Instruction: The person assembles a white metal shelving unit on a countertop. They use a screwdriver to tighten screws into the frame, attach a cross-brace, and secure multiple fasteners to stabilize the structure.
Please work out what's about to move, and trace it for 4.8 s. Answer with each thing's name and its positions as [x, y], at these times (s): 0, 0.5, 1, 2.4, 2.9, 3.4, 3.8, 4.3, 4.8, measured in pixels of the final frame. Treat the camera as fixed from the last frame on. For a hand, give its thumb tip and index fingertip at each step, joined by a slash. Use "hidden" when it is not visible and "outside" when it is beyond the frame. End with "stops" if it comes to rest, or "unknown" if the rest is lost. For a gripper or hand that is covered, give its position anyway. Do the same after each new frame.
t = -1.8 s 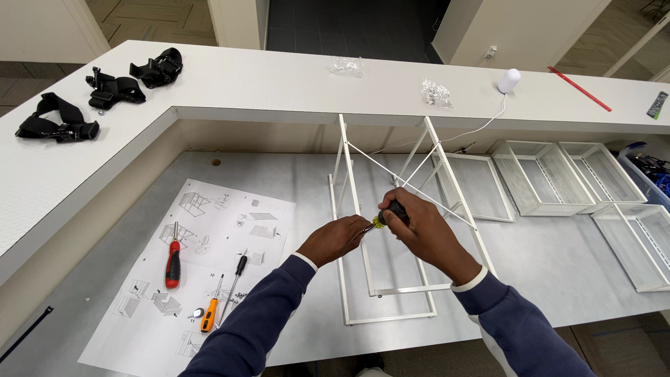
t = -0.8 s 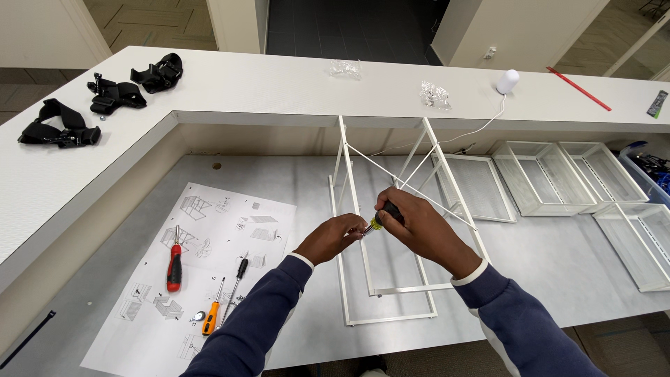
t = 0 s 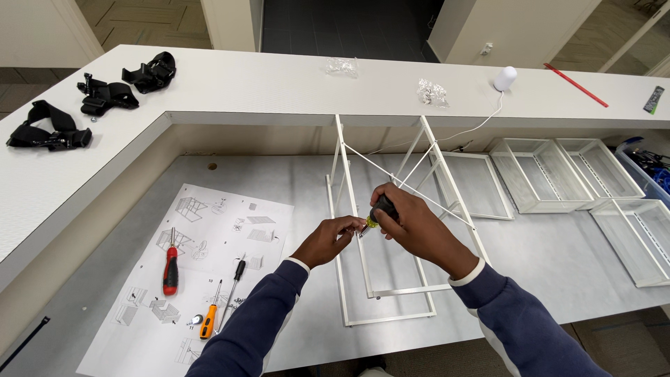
left hand: [352, 231]/[361, 232] [352, 226]/[361, 227] [355, 236]/[359, 233] [358, 240]/[360, 232] [356, 241]/[361, 232] [356, 235]/[361, 231] [357, 236]/[361, 232] [356, 240]/[363, 228] [296, 292]/[298, 281]
right hand: [378, 213]/[374, 203] [381, 201]/[382, 197] [369, 209]/[367, 198] [380, 198]/[381, 192] [383, 209]/[374, 193] [377, 200]/[385, 198] [380, 210]/[379, 196] [372, 212]/[374, 197] [381, 217]/[389, 193]

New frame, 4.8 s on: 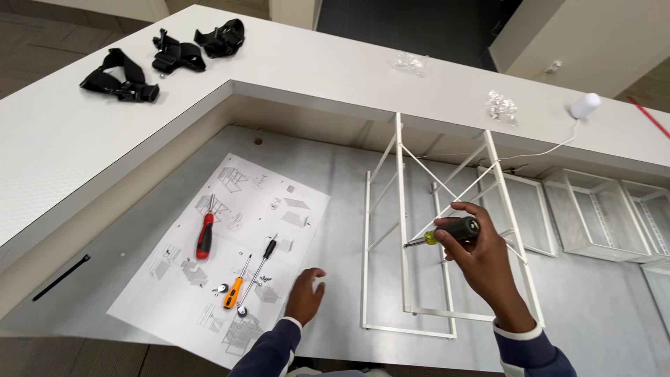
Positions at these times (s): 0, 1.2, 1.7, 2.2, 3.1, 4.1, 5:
black and yellow-green screwdriver: [445, 231] [498, 281] [515, 300] [536, 290] [589, 301] [591, 309] [589, 311]
left hand: [321, 283]/[325, 273] [257, 283]/[258, 274] [262, 287]/[252, 279] [382, 251]/[379, 240] [498, 259]/[494, 251] [505, 265]/[499, 257] [507, 266]/[501, 257]
right hand: [439, 233]/[451, 209] [518, 285]/[522, 282] [535, 307]/[537, 303] [570, 303]/[561, 296] [612, 320]/[611, 314] [613, 328]/[615, 323] [611, 332]/[613, 327]

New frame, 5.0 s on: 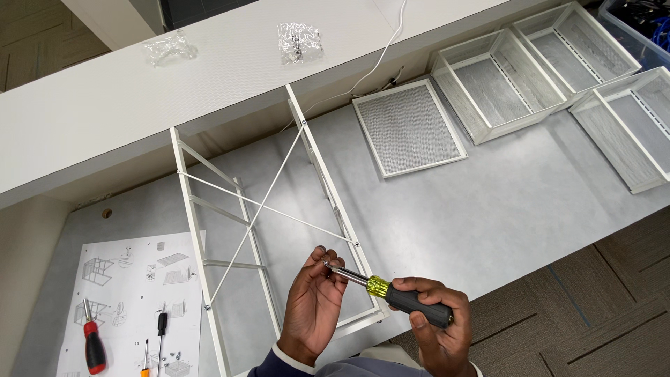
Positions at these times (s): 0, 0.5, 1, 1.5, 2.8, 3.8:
black and yellow-green screwdriver: [394, 294] [387, 301] [412, 258] [385, 221] [367, 223] [362, 220]
small silver screw: [327, 264] [332, 259] [349, 248] [355, 240] hidden hidden
left hand: [324, 263]/[320, 252] [326, 260]/[328, 255] [348, 247]/[359, 244] [357, 243]/[360, 240] [354, 242]/[358, 241] [373, 227]/[370, 206]
right hand: [417, 313]/[423, 301] [403, 326]/[414, 316] [425, 269]/[439, 251] [373, 227]/[376, 204] [352, 239]/[352, 213] [361, 244]/[363, 214]

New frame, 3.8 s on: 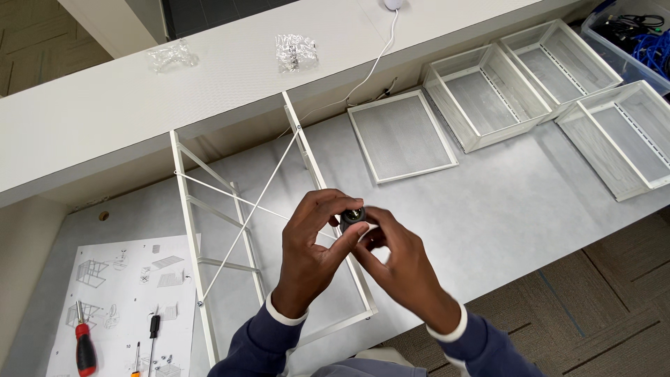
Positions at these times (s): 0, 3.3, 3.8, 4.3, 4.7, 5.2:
black and yellow-green screwdriver: [353, 218] [331, 228] [333, 230] [333, 227] [331, 220] [340, 217]
left hand: [363, 223]/[360, 203] [349, 228]/[354, 199] [347, 225]/[352, 199] [343, 206]/[353, 196] [342, 205]/[330, 196] [330, 207]/[333, 199]

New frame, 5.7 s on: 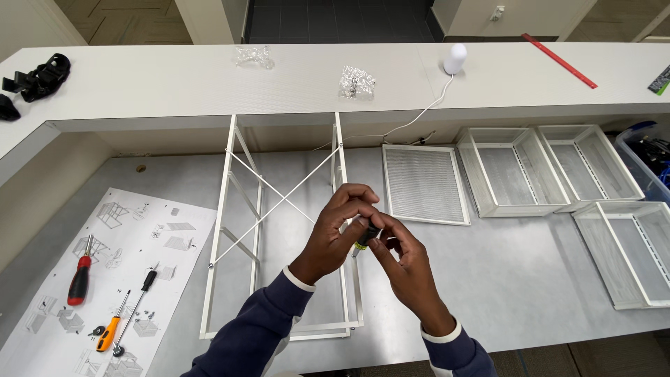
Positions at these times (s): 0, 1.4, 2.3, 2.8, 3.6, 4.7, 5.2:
black and yellow-green screwdriver: [366, 235] [364, 224] [367, 231] [382, 225] [368, 233] [411, 265] [364, 283]
left hand: [364, 218]/[380, 225] [388, 233]/[381, 191] [376, 225]/[384, 224] [383, 231]/[376, 223] [372, 235]/[378, 221] [302, 281]/[307, 274] [222, 294]/[229, 290]
right hand: [373, 241]/[370, 215] [362, 240]/[366, 223] [365, 239]/[369, 216] [365, 231]/[369, 224] [361, 236]/[364, 216] [414, 256]/[412, 254] [373, 276]/[375, 271]

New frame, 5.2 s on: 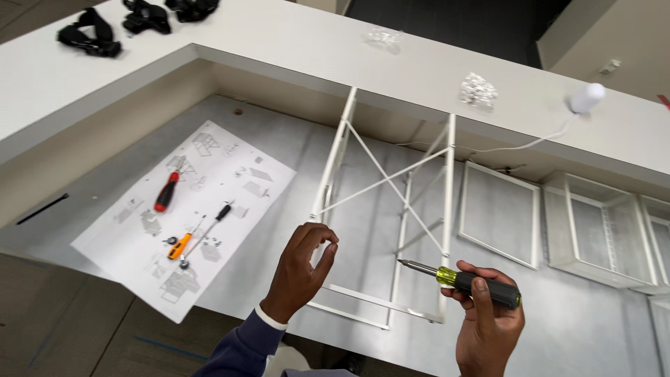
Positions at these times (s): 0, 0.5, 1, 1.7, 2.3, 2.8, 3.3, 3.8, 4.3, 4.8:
black and yellow-green screwdriver: [464, 282] [368, 258] [347, 262] [337, 262] [324, 236] [321, 197] [315, 177] [315, 176] [315, 175] [323, 163]
small silver screw: hidden hidden hidden hidden hidden [285, 174] [296, 170] [302, 167] [302, 166] [310, 152]
left hand: [331, 244]/[336, 244] [222, 242]/[222, 240] [225, 249]/[224, 242] [218, 235]/[222, 229] [249, 208]/[252, 212] [280, 171]/[288, 173] [293, 163]/[303, 163] [298, 161]/[307, 161] [297, 161]/[307, 160] [305, 147]/[316, 151]
right hand: [479, 279]/[478, 274] [376, 255]/[381, 250] [354, 257]/[359, 253] [343, 256]/[348, 253] [331, 232]/[335, 231] [324, 195]/[332, 194] [313, 180]/[325, 176] [311, 183]/[325, 178] [310, 183]/[324, 177] [316, 172]/[329, 162]

